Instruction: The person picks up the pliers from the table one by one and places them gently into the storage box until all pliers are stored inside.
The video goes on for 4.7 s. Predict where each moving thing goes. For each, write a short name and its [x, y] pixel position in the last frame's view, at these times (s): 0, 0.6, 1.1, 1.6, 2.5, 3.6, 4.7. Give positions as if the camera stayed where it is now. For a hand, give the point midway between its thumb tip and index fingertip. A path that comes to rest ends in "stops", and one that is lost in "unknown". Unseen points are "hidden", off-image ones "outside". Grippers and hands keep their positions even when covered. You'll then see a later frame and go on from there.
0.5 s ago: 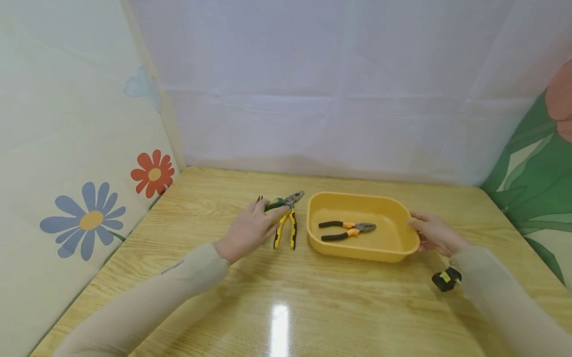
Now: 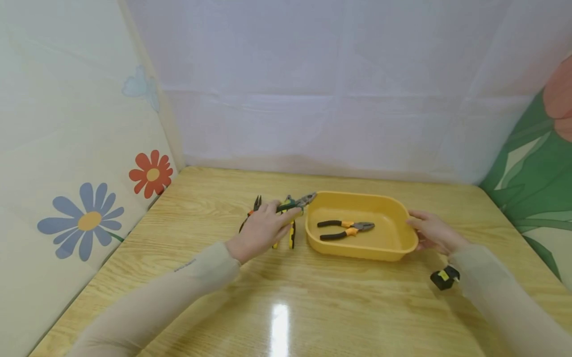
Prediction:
green-handled pliers: [293, 204] [302, 206] [315, 207] [322, 208] [339, 210] [359, 215] [369, 232]
left hand: [301, 218] [309, 221] [321, 223] [328, 224] [346, 228] [365, 230] [373, 244]

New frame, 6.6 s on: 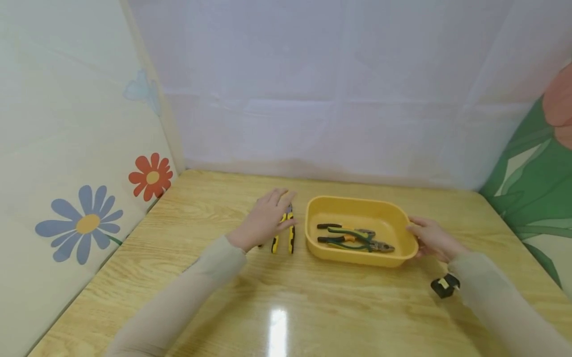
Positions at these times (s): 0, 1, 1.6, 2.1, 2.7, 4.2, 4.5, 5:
left hand: [301, 207] [270, 220] [272, 230] [271, 233] [270, 234] [266, 230] [263, 229] [261, 222]

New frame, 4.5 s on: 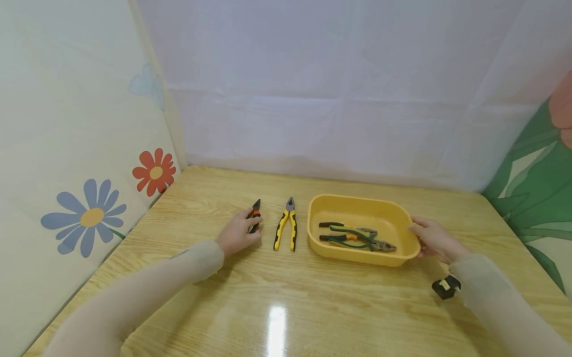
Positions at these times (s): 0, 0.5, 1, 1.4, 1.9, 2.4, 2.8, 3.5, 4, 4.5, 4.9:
black and orange needle-nose pliers: [255, 215] [254, 208] [253, 206] [253, 205] [262, 204] [274, 204] [283, 203] [296, 204] [305, 204] [315, 206] [322, 208]
left hand: [265, 226] [263, 220] [260, 219] [260, 217] [269, 217] [283, 218] [292, 218] [304, 218] [311, 219] [319, 222] [324, 225]

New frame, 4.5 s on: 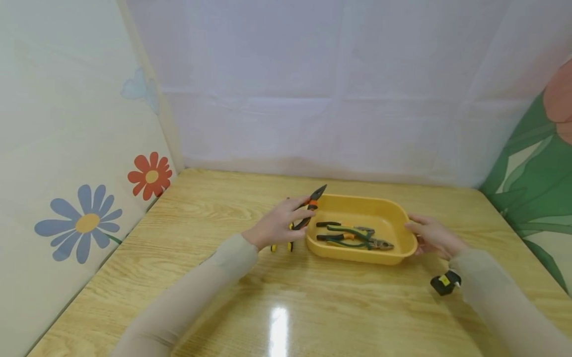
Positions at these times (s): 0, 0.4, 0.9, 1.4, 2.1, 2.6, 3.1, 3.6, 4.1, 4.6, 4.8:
black and orange needle-nose pliers: [311, 206] [318, 208] [329, 215] [337, 213] [352, 220] [358, 223] [359, 223] [353, 223] stops
left hand: [316, 222] [320, 225] [326, 233] [335, 232] [350, 239] [358, 243] [360, 235] [353, 223] [337, 217] [321, 214] [317, 214]

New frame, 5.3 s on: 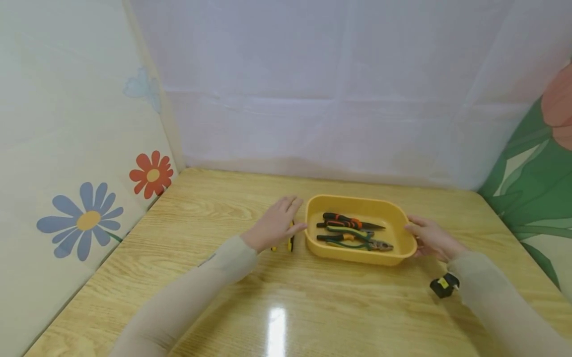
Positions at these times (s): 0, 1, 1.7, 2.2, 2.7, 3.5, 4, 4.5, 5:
yellow and black pliers: [289, 242] [289, 242] [289, 242] [287, 219] [286, 217] [288, 215] [289, 209] [287, 210] [294, 209]
left hand: [309, 213] [301, 228] [303, 231] [303, 230] [296, 233] [298, 232] [295, 225] stops

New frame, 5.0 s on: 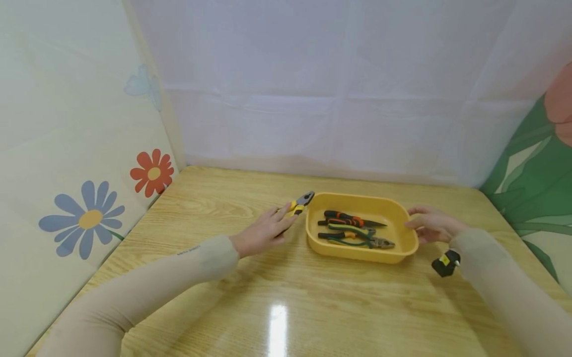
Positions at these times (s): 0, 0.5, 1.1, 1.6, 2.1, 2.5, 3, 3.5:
yellow and black pliers: [297, 207] [307, 211] [316, 211] [325, 210] [334, 210] [343, 213] [352, 215] [359, 220]
left hand: [294, 225] [300, 230] [307, 229] [316, 227] [324, 226] [333, 227] [342, 230] [349, 233]

